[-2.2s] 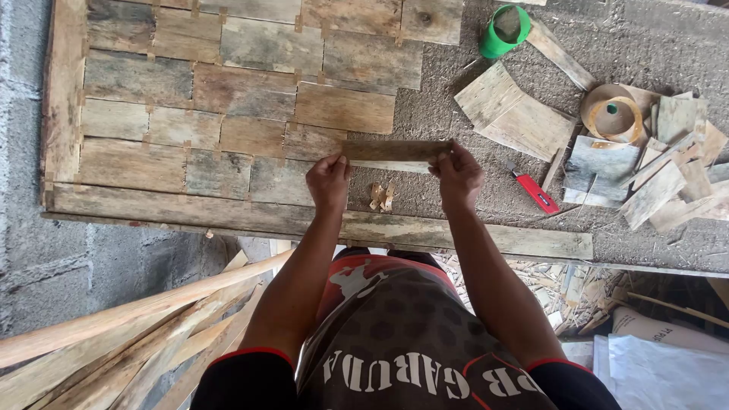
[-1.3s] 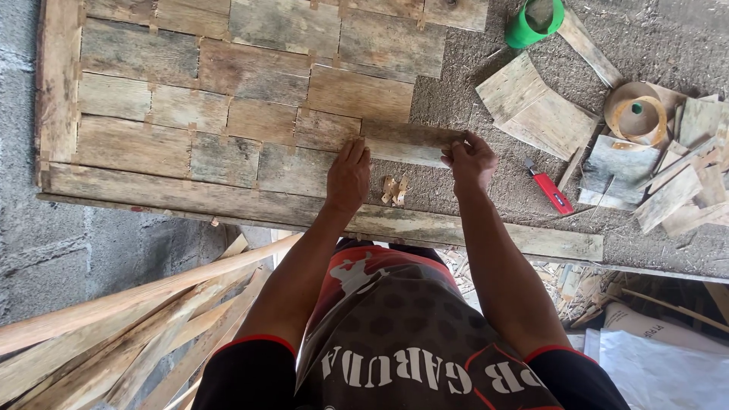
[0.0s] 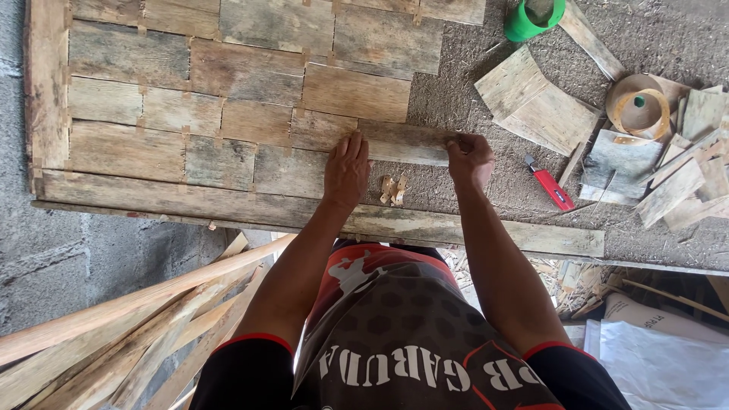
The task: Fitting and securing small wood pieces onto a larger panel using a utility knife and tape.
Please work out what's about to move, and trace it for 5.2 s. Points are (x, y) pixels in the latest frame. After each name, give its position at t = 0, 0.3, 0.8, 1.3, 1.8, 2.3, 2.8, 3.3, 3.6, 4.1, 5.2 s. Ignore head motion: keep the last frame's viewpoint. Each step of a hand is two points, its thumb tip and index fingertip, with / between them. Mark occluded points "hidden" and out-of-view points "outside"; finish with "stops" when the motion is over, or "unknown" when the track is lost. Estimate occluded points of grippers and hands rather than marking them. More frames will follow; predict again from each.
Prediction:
left hand: (373, 162)/(363, 137) (373, 162)/(369, 132) (373, 160)/(370, 133) (353, 155)/(370, 130) (347, 133)/(365, 121) (357, 142)/(361, 130) (363, 131)/(354, 134) (344, 134)/(367, 113) (351, 136)/(365, 117) (355, 136)/(365, 118) (354, 139)/(362, 137)

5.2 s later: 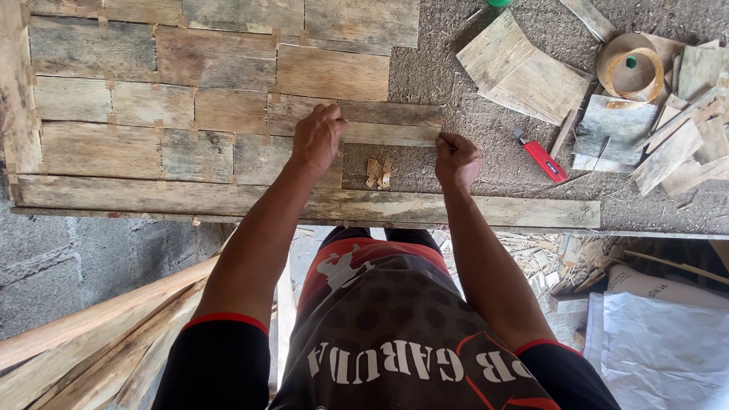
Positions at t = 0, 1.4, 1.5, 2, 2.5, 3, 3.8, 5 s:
pale wood strip: (388, 133) (382, 137) (382, 137) (382, 137) (384, 136) (386, 137) (460, 160) (459, 145)
left hand: (335, 128)/(343, 126) (351, 171)/(342, 149) (347, 172)/(342, 150) (346, 173)/(347, 142) (349, 169)/(346, 143) (350, 166)/(345, 146) (448, 152)/(445, 152) (372, 137)/(373, 116)
right hand: (442, 140)/(442, 137) (404, 137)/(401, 133) (404, 137)/(402, 133) (421, 125)/(414, 125) (436, 139)/(437, 141) (433, 145)/(439, 145) (499, 187)/(500, 188) (450, 174)/(473, 152)

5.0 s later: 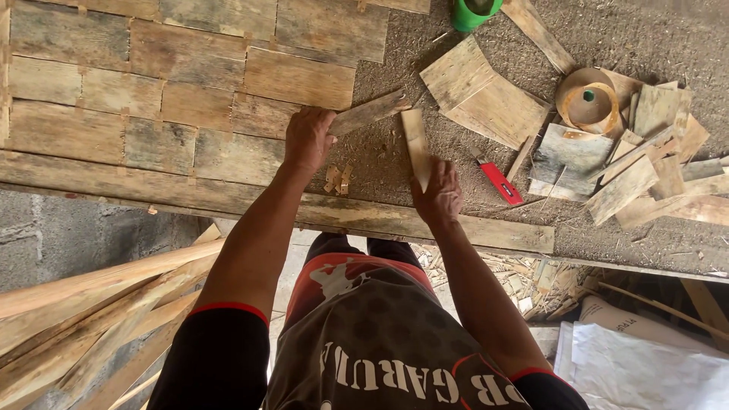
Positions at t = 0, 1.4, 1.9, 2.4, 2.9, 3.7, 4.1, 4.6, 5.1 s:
dark brown wood strip: (364, 113) (345, 123) (346, 123) (347, 122) (353, 123) (356, 117) stops
pale wood strip: (418, 150) (434, 150) (434, 150) (434, 150) (434, 150) (444, 148) (437, 145) stops
red utility knife: (499, 182) (499, 182) (499, 182) (499, 182) (493, 174) (496, 179) (485, 167) (454, 143) (439, 133)
left hand: (333, 137)/(333, 115) (287, 132)/(300, 113) (291, 134)/(299, 111) (292, 132)/(305, 108) (292, 120)/(303, 108) (449, 207)/(464, 175) (445, 199)/(454, 162) (436, 194)/(435, 151) (437, 191)/(435, 149)
right hand: (410, 179)/(434, 159) (379, 140)/(382, 119) (379, 140)/(384, 121) (380, 139)/(384, 119) (482, 187)/(497, 170) (490, 194)/(504, 183) (484, 176)/(489, 173) (458, 152)/(451, 128) (448, 154)/(444, 121)

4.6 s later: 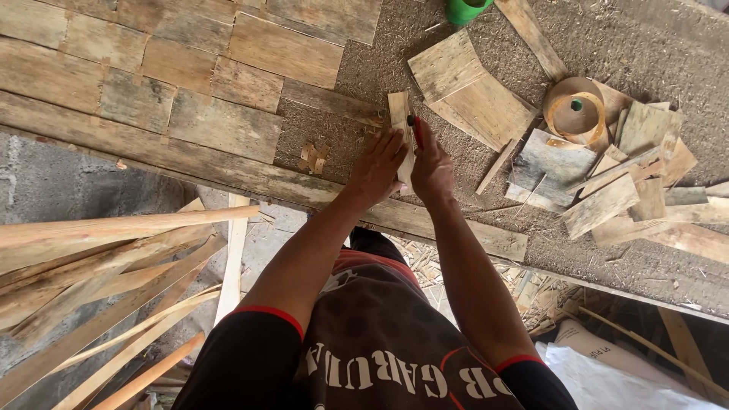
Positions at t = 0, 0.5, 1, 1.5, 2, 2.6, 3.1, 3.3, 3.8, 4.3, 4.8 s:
red utility knife: (419, 134) (410, 123) (409, 120) (407, 118) (406, 115) (407, 118) (409, 121) (409, 123) (410, 130) (410, 133) (412, 141)
right hand: (427, 145)/(419, 119) (420, 148)/(418, 112) (419, 149)/(418, 111) (416, 149)/(417, 110) (408, 141)/(413, 107) (418, 155)/(414, 112) (422, 163)/(416, 116) (423, 168)/(416, 118) (421, 167)/(416, 125) (420, 161)/(416, 129) (421, 170)/(417, 138)

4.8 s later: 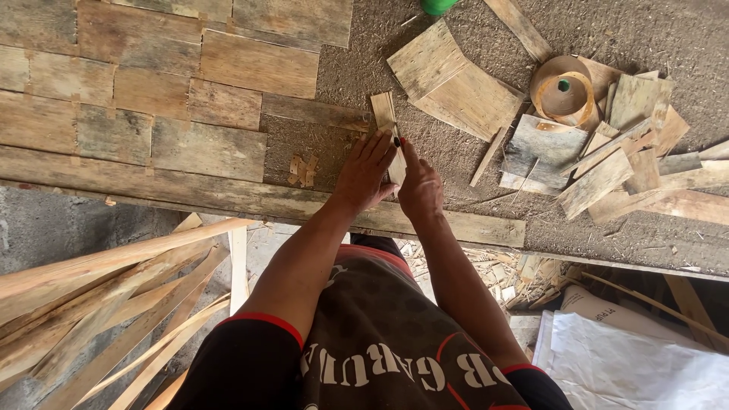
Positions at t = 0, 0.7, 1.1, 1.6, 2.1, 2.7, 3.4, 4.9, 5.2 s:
red utility knife: (401, 146) (405, 155) (406, 161) (409, 170) (410, 179) (413, 192) (414, 198) (419, 163) (401, 133)
right hand: (413, 171)/(405, 140) (416, 182)/(409, 149) (417, 182)/(409, 156) (422, 196)/(414, 166) (425, 211)/(416, 175) (427, 220)/(418, 185) (427, 228)/(420, 194) (424, 172)/(417, 152) (413, 145)/(404, 124)

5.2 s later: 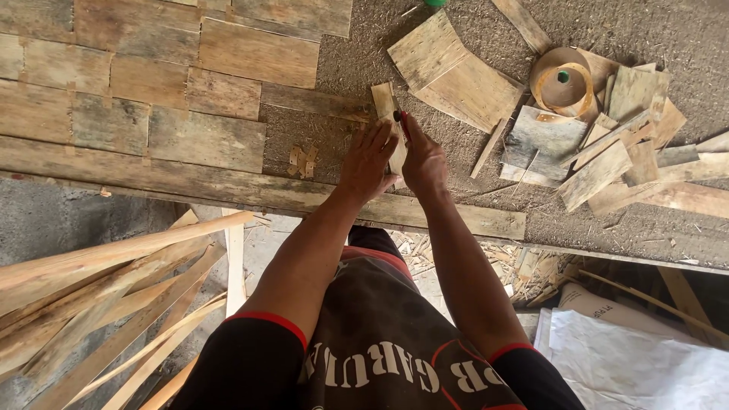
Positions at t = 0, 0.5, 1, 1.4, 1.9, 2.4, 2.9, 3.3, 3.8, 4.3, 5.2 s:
pale wood strip: (391, 136) (391, 134) (392, 133) (392, 133) (393, 134) (397, 140) (397, 140) (397, 140) (397, 140) (406, 143) (323, 162)
red utility knife: (403, 123) (404, 129) (408, 151) (414, 181) (449, 189) (480, 146) (480, 164) stops
thin wood sliver: hidden hidden hidden hidden (412, 129) (412, 129) (413, 131) (453, 146) hidden hidden hidden
left hand: (399, 179)/(394, 133) (400, 178)/(394, 131) (400, 177)/(393, 131) (402, 177)/(395, 132) (401, 178)/(396, 132) (403, 183)/(396, 140) (387, 183)/(390, 160) (369, 157)/(355, 129) (383, 178)/(364, 142) (390, 176)/(372, 140) (323, 151)/(328, 157)
right hand: (415, 136)/(406, 115) (415, 142)/(405, 122) (419, 169)/(410, 145) (426, 199)/(418, 175) (460, 208)/(445, 188) (465, 164)/(473, 140) (435, 166)/(438, 171) (465, 175)/(469, 181) (491, 169)/(488, 174) (411, 185)/(420, 181) (372, 184)/(401, 153)

